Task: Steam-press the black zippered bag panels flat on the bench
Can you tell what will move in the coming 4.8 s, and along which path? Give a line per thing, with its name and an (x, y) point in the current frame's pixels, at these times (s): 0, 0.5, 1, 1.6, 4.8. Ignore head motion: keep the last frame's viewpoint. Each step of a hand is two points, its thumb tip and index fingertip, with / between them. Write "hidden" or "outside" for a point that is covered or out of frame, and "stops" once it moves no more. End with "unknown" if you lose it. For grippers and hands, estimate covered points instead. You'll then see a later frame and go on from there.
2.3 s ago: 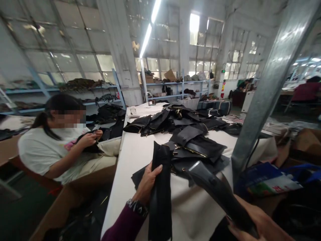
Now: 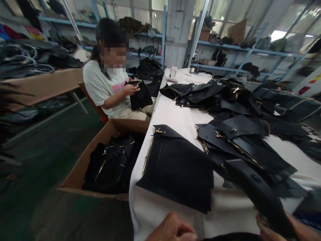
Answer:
black zippered bag panel: (178, 169) (176, 168) (182, 187) (203, 200) (215, 146)
left hand: (195, 218)/(197, 232) (157, 134)/(161, 131) (162, 135)/(160, 142) (171, 150)/(171, 156) (208, 166)/(214, 167)

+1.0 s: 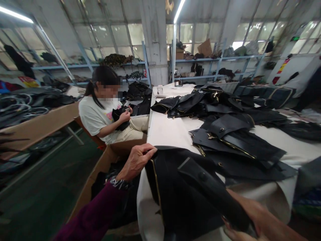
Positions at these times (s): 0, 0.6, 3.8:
black zippered bag panel: (186, 194) (205, 202) (206, 148)
left hand: (157, 149)/(157, 156) (166, 160)/(168, 166) (203, 168)/(207, 167)

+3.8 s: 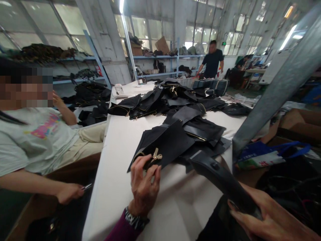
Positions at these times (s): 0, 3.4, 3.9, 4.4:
black zippered bag panel: (161, 144) (194, 129) (164, 133) (149, 148)
left hand: (157, 168)/(159, 166) (173, 124)/(177, 123) (137, 144)/(139, 142) (124, 161)/(125, 154)

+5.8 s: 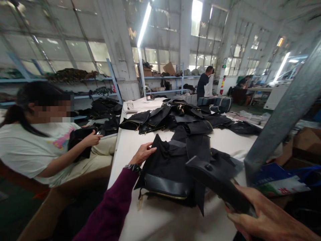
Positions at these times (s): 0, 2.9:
black handheld electric trimmer: (220, 185) outside
left hand: (158, 149)/(159, 145) (190, 221)/(195, 235)
right hand: (228, 214)/(229, 217) outside

